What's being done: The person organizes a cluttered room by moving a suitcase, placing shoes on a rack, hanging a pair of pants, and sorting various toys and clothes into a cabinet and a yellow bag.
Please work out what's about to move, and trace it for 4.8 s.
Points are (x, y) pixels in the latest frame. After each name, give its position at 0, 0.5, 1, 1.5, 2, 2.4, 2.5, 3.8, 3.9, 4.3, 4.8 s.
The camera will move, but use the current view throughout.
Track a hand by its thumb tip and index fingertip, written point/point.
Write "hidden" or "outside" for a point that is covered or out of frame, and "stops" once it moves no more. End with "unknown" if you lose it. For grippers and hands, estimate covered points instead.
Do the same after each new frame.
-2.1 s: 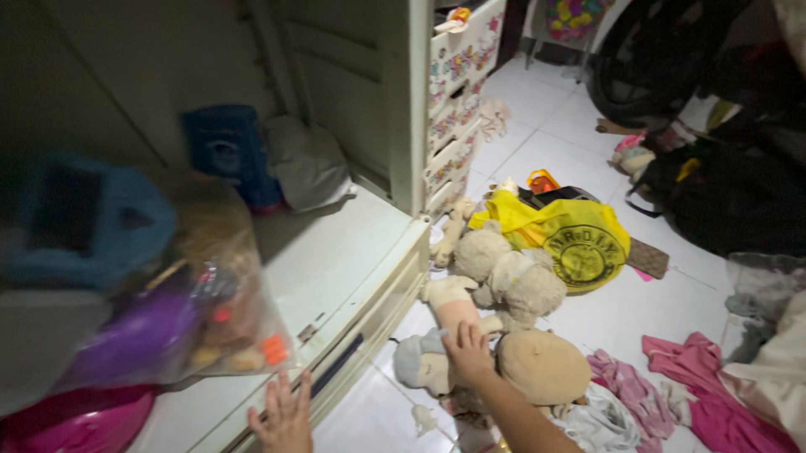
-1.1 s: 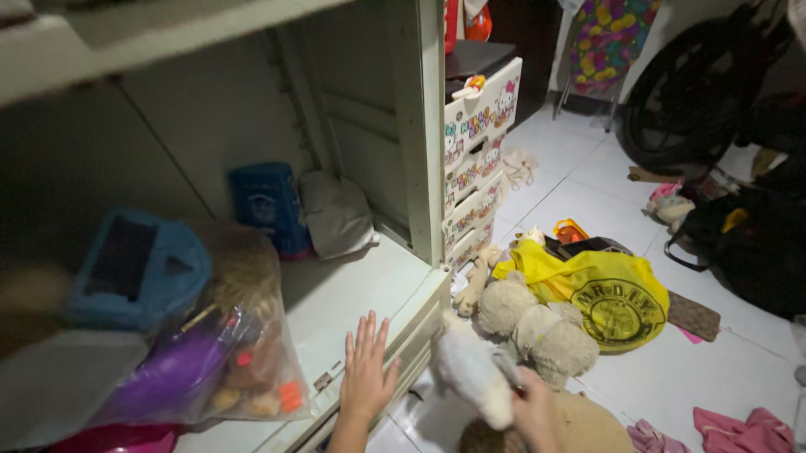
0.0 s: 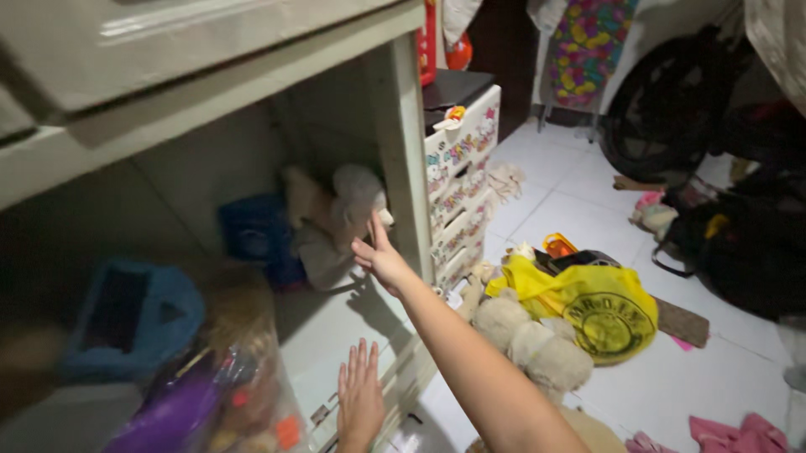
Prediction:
fluffy cream teddy bear: (535, 346) (539, 347) (530, 358) (424, 352) (217, 226) (244, 218) (242, 221) (256, 243) stops
round tan plush: (589, 434) (589, 434) (589, 434) (589, 434) hidden hidden hidden outside outside (581, 414) (467, 368)
left hand: (376, 385)/(371, 344) (374, 389)/(379, 349) (375, 386)/(382, 349) (369, 388)/(355, 344) (213, 360)/(171, 308) (227, 342)/(193, 297) (233, 337)/(198, 297) outside outside outside (410, 409)/(383, 370)
right hand: (355, 245)/(376, 212) (481, 327)/(478, 307) (536, 383)/(555, 354) (466, 382)/(488, 346) (274, 253)/(275, 205) (255, 264)/(246, 240) (268, 252)/(252, 234) outside/(586, 431) outside/(585, 431) (586, 425)/(603, 410) (476, 374)/(485, 348)

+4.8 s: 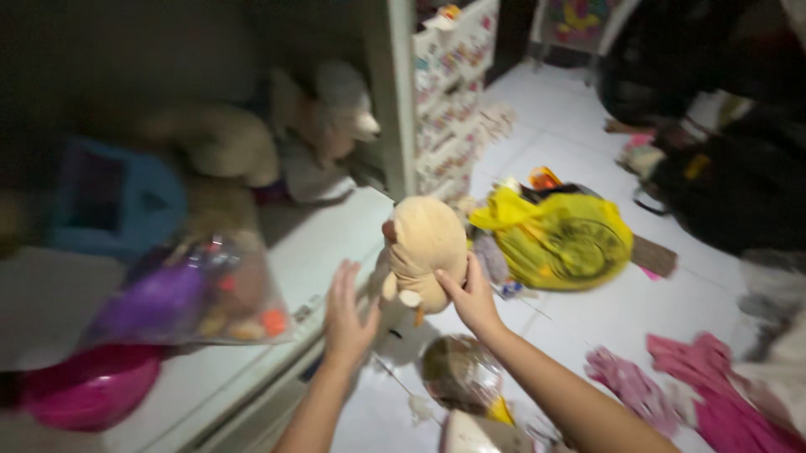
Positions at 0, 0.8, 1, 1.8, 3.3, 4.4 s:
round tan plush: (426, 252) (55, 105) (90, 112) (53, 104) hidden hidden
left hand: (380, 300)/(356, 265) (224, 253)/(191, 215) (229, 248)/(193, 213) (305, 283)/(300, 238) outside outside
right hand: (440, 274)/(452, 256) (177, 137)/(169, 84) (174, 143)/(157, 110) (417, 271)/(395, 224) outside outside/(421, 451)

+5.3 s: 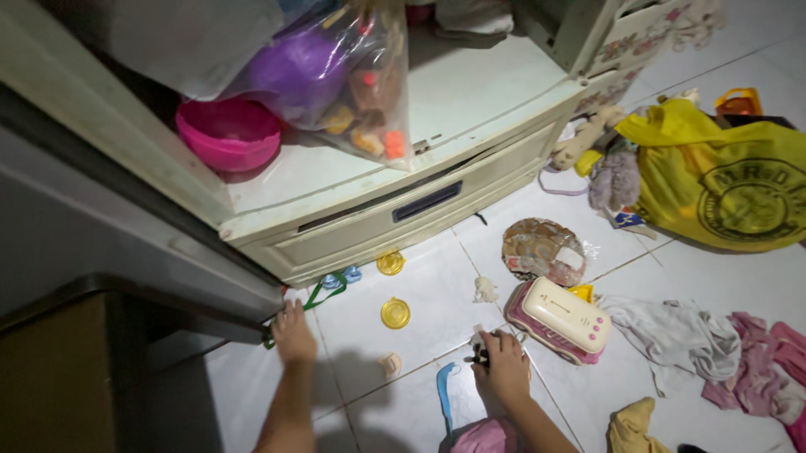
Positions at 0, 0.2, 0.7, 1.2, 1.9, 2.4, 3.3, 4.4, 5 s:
small black and cream keychain toy: (481, 354) (476, 347) (476, 351) (443, 328) (464, 324) (503, 318) (484, 317) (400, 79) (304, 116)
green ribbon: (315, 297) (311, 309) (423, 294) (406, 292) (454, 303) (501, 298) (473, 296) (344, 5) (262, 93)
light blue ribbon: (341, 277) (341, 277) (341, 277) (381, 283) (404, 307) (478, 301) (494, 291) hidden (260, 112)
left hand: (300, 327)/(295, 301) (301, 327)/(302, 327) (415, 294)/(413, 295) (385, 304)/(382, 274) (391, 343)/(392, 333) (418, 296)/(412, 268) (440, 336)/(450, 317) outside (253, 125)/(253, 117)
right hand: (474, 370)/(482, 329) (471, 368)/(478, 328) (471, 368)/(478, 330) (442, 342)/(442, 312) (462, 336)/(467, 313) (496, 325)/(512, 310) (479, 328)/(487, 308) (370, 79)/(376, 38) (237, 166)/(229, 135)

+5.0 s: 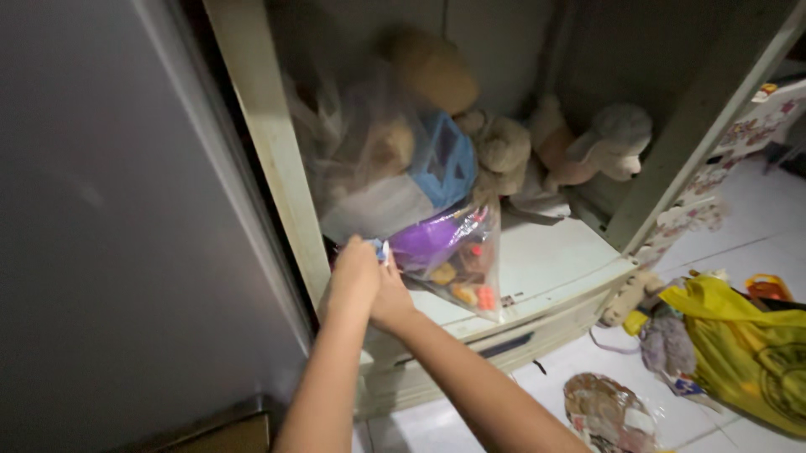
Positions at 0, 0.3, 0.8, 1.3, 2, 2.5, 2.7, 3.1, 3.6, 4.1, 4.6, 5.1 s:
pink and cream toy bus: outside outside outside outside (658, 429) (576, 239) (574, 232) (563, 224) (559, 238) (559, 238) (561, 243) (517, 209)
small black and cream keychain toy: (418, 259) (381, 264) (359, 294) stops
green ribbon: (382, 236) (349, 249) (323, 290) stops
light blue ribbon: (377, 249) (358, 258) (330, 270) stops
left hand: (374, 261)/(373, 254) (371, 261)/(362, 267) (468, 311)/(462, 309) outside/(607, 452) (538, 349)/(549, 317) (535, 320)/(521, 273) (536, 321)/(525, 272) (537, 317)/(524, 273) (527, 322)/(518, 277) (516, 320)/(507, 280) (596, 330)/(617, 292) (564, 289)/(545, 240)
right hand: (353, 291)/(352, 266) (387, 302)/(366, 283) (593, 393)/(573, 366) outside outside/(692, 426) (569, 267)/(600, 236) (552, 277)/(565, 245) (557, 270)/(550, 240) (629, 384)/(639, 348) outside outside outside

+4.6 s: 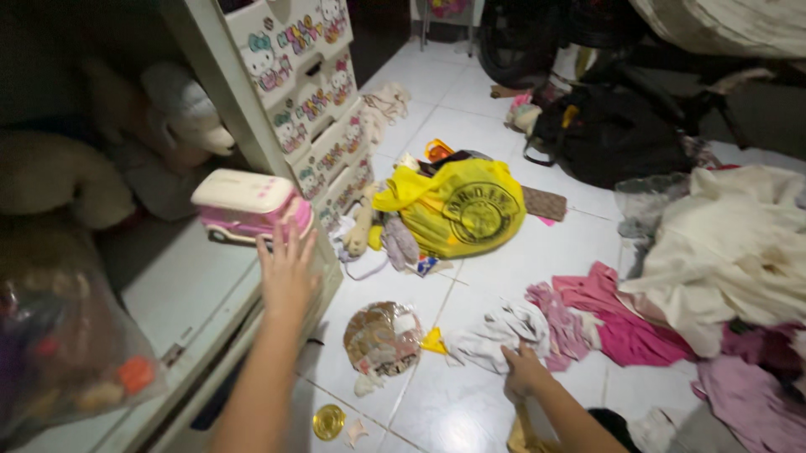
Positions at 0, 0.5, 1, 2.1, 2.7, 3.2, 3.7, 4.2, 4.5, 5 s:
pink and cream toy bus: (252, 209) (190, 196) (203, 210) (209, 213) stops
white crumpled cloth: (500, 336) (496, 329) (493, 327) (489, 379) stops
yellow MR. DIY bag: (456, 205) (456, 205) (456, 205) (460, 208) (432, 293) (441, 345) (425, 365) (410, 368) (360, 418) outside
left hand: (319, 278)/(313, 231) (274, 257)/(220, 221) (274, 264)/(251, 229) (291, 272)/(275, 227) (289, 290)/(287, 245) (374, 384)/(371, 380) (339, 390)/(342, 374) (302, 394)/(306, 360) outside/(214, 403) (224, 450)/(238, 424)
right hand: (506, 378)/(499, 342) (502, 373)/(497, 335) (490, 332)/(489, 317) (401, 232)/(397, 223) (390, 358)/(382, 359) (394, 406)/(388, 403) (446, 277)/(443, 277) (507, 228)/(514, 212) (490, 226)/(486, 219) (367, 336)/(365, 311)

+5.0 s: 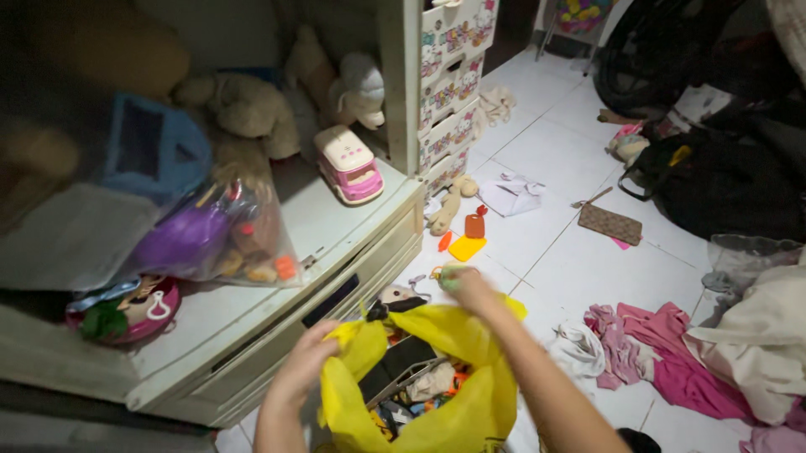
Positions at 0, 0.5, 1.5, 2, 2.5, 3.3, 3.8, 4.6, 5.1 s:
yellow MR. DIY bag: (422, 384) (426, 378) (408, 390) (425, 377) (421, 357) (430, 353) (430, 352) (429, 386) (405, 393)
lavender bunny plush: (399, 298) (399, 298) (399, 298) (399, 298) (389, 315) (442, 292) (475, 298) (409, 370) (427, 400)
green spotted turtle toy: (451, 277) (451, 277) (451, 277) (451, 277) (451, 277) (449, 259) (488, 273) (416, 341) (418, 369)
left hand: (335, 344)/(343, 330) (374, 358)/(344, 347) (353, 355)/(359, 345) (412, 348)/(405, 335) (410, 352)/(411, 355) (409, 358)/(407, 359) (385, 314)/(384, 325) (363, 347)/(359, 341) (296, 309)/(310, 308)
right hand: (446, 299)/(447, 280) (391, 312)/(391, 299) (419, 321)/(429, 296) (427, 292)/(433, 295) (405, 312)/(391, 300) (457, 298)/(454, 285) (487, 303)/(487, 295) (415, 368)/(417, 356) (446, 395)/(432, 382)

